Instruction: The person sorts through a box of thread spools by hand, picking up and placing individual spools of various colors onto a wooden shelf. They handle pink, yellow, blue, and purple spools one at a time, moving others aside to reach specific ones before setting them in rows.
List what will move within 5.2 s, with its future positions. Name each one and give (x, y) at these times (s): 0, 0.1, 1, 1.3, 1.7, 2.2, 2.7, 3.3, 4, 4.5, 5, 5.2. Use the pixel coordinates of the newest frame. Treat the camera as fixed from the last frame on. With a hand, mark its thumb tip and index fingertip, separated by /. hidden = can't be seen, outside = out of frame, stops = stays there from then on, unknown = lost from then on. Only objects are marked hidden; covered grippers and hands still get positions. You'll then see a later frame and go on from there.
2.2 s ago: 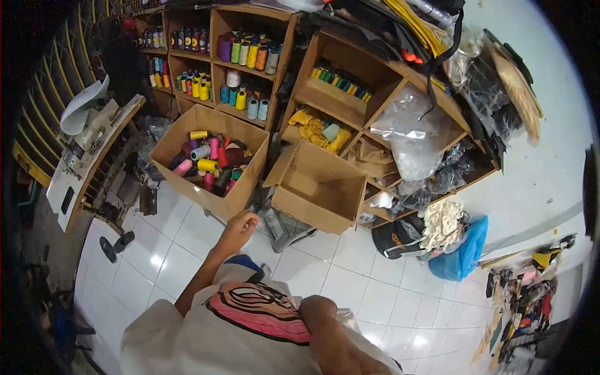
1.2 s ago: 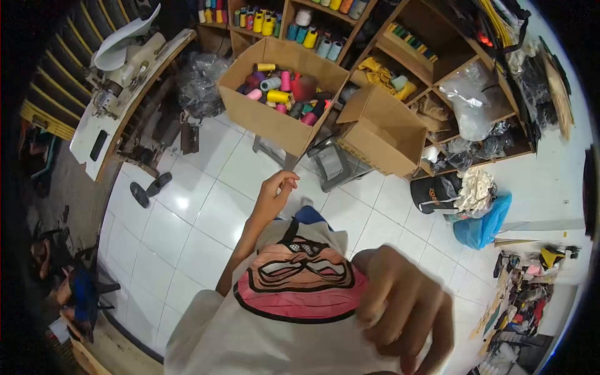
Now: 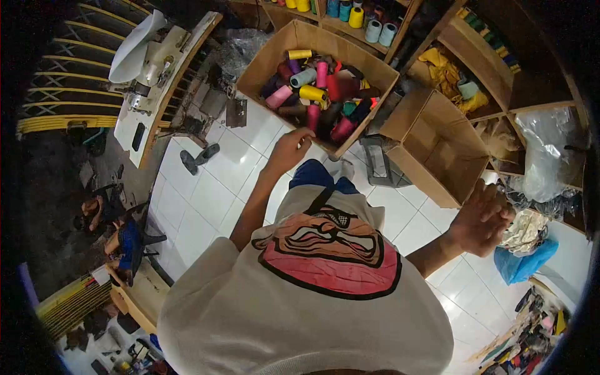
maroon thread spool: hidden hidden hidden hidden hidden hidden hidden hidden hidden (281, 70) (290, 80) (294, 79)
light blue thread spool: (303, 78) (303, 78) (303, 78) (307, 75) (319, 104) stops
left hand: (309, 139)/(311, 134) (301, 122)/(302, 118) (299, 96)/(290, 86) (307, 86)/(293, 79) (295, 69)/(291, 65) (297, 76)/(286, 63) (286, 78)/(282, 70) (294, 87)/(291, 76) (287, 77)/(281, 72) (279, 73)/(270, 77) (284, 81)/(279, 83) (289, 80)/(284, 81)
right hand: (502, 230)/(501, 215) (504, 221)/(502, 206) (400, 96)/(395, 94) (402, 86)/(398, 84) (422, 91)/(419, 87) (404, 92)/(401, 92) (402, 91)/(401, 90) (395, 87)/(393, 81) (373, 83)/(371, 78) (307, 58)/(306, 47) (310, 67)/(308, 57) (307, 65)/(312, 53)

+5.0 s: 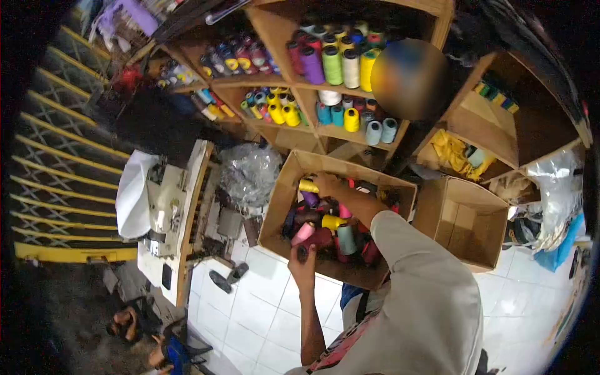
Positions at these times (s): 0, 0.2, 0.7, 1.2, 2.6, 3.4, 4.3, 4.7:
pale yellow thread spool: (308, 187) (310, 189) (384, 209) (449, 163) (460, 78) stops
maroon thread spool: (317, 241) (322, 242) (391, 244) (424, 231) (408, 257) (475, 177) (472, 82) (470, 80)
left hand: (312, 246)/(306, 245) (318, 247)/(312, 245) (377, 237)/(370, 221) (416, 214)/(417, 204) (404, 247)/(400, 238) (478, 183)/(464, 156) (427, 222)/(423, 213) (419, 226)/(416, 220)
right hand: (323, 195)/(317, 182) (322, 199)/(321, 182) (397, 205)/(396, 184) (461, 172)/(462, 158) (462, 115)/(465, 105) (471, 192)/(476, 166) (467, 88)/(473, 86) (466, 88)/(472, 87)

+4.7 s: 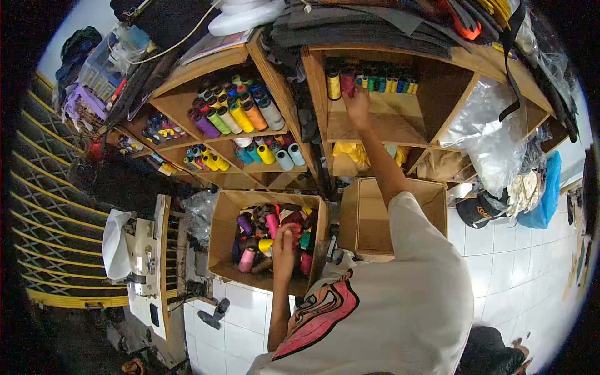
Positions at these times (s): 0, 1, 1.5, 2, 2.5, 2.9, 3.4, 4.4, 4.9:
maroon thread spool: (306, 262) (306, 262) (306, 262) (306, 262) (306, 262) (306, 262) (308, 261) (245, 251) (248, 299)
light blue thread spool: hidden hidden (277, 256) (277, 256) (284, 252) (245, 237) stops
left hand: (289, 230)/(295, 226) (284, 247)/(290, 243) (282, 258)/(286, 255) (298, 279)/(295, 273) (290, 249)/(282, 247) (252, 241)/(258, 241) (320, 253)/(321, 250) (254, 252)/(249, 249) (240, 297)/(242, 290)
right hand: (344, 92)/(353, 88) (302, 334)/(251, 313) (298, 349)/(251, 341) (294, 274)/(294, 268) (307, 270)/(305, 263) (310, 267)/(309, 261) (321, 263)/(320, 256) (307, 255)/(304, 249) (289, 280)/(287, 277)

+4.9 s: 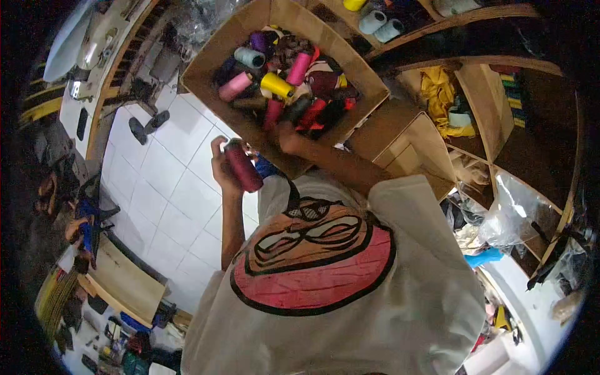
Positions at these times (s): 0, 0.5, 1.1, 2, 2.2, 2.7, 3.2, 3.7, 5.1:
maroon thread spool: (243, 167) (242, 180) (240, 203) (416, 189) (393, 184) (380, 174) (374, 174) (408, 174) (524, 120)
navy thread spool: hidden hidden (297, 130) (512, 88) (507, 76) stops
left hand: (221, 149)/(227, 138) (221, 159)/(229, 137) (223, 154)/(231, 130) (359, 117)/(363, 103) (336, 117)/(345, 103) (334, 117)/(342, 105) (336, 119)/(345, 109) (373, 119)/(386, 103) (419, 166)/(422, 153)
right hand: (274, 141)/(273, 135) (278, 139)/(278, 134) (315, 133)/(316, 115) (497, 85)/(503, 85) (495, 75)/(501, 76) (493, 73)/(504, 79) (498, 78)/(507, 85) (490, 93)/(498, 91) (513, 113)/(519, 117)

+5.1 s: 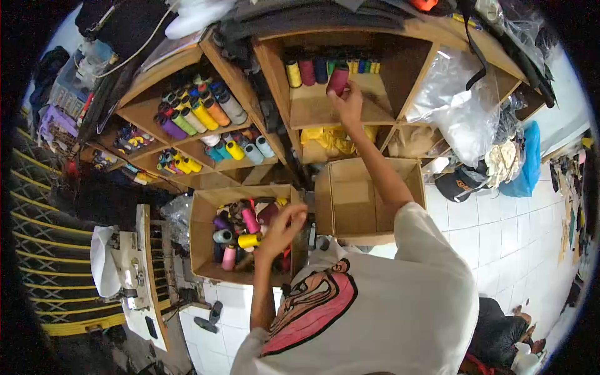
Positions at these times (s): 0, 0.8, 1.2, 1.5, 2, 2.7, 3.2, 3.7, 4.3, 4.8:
maroon thread spool: (337, 81) (335, 68) stops
deep pink thread spool: hidden hidden hidden hidden hidden (289, 263) (289, 263) (291, 261) (293, 260) (273, 250)
left hand: (303, 217)/(303, 206) (287, 241)/(285, 231) (286, 240)/(284, 231) (285, 243)/(283, 234) (278, 258)/(275, 252) (276, 249)/(276, 249) (271, 250)/(269, 249) (286, 252)/(285, 250) (285, 259)/(282, 257) (291, 259)/(284, 257)
right hand: (328, 92)/(341, 82) (330, 77)/(337, 70) (331, 78)/(339, 73) (331, 79)/(340, 72) (290, 191)/(289, 178) (291, 208)/(287, 199) (288, 214)/(286, 208) (299, 225)/(299, 221) (294, 230)/(292, 225) (303, 231)/(300, 227)

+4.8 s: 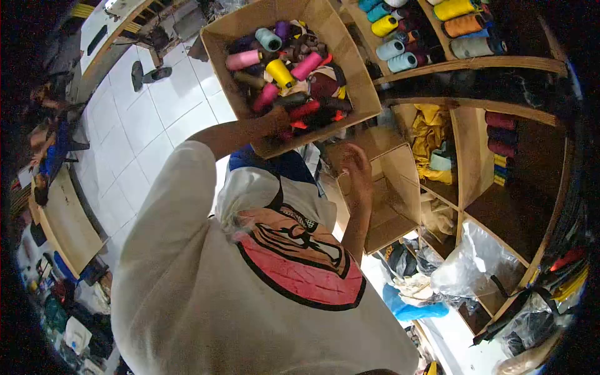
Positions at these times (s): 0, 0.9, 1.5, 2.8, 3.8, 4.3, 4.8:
navy thread spool: hidden hidden (316, 124) (386, 152) (509, 172) stops
red thread spool: (304, 111) (285, 122) hidden (329, 127) (288, 123) (289, 132) (292, 134)
deep pink thread spool: (283, 106) (287, 56) stops
left hand: (282, 132)/(280, 123) (316, 121)/(320, 111) (306, 133)/(306, 115) (346, 116)/(349, 109) (299, 111)/(305, 103) (301, 124)/(307, 117) (305, 125)/(311, 119)
right hand: (349, 155)/(348, 146) (361, 164)/(363, 156) (363, 143)/(364, 135) (359, 152)/(373, 137) (491, 157)/(492, 162) (493, 159)/(498, 167) (492, 163)/(493, 163)

